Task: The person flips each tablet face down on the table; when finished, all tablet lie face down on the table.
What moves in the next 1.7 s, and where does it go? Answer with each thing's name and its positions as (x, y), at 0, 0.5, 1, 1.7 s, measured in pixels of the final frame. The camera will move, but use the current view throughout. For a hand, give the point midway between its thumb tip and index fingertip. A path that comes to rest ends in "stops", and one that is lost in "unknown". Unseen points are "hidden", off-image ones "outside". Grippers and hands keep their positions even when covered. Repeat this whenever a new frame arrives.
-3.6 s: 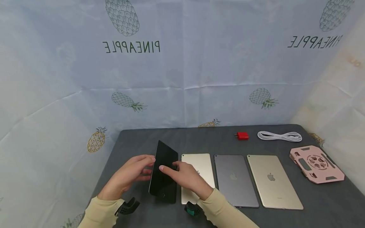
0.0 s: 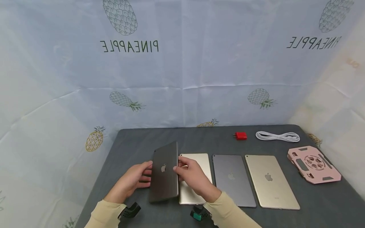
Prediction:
dark gray tablet: (164, 172) (159, 177) stops
left hand: (152, 167) (144, 168) stops
right hand: (172, 165) (172, 171) (169, 174) (166, 177)

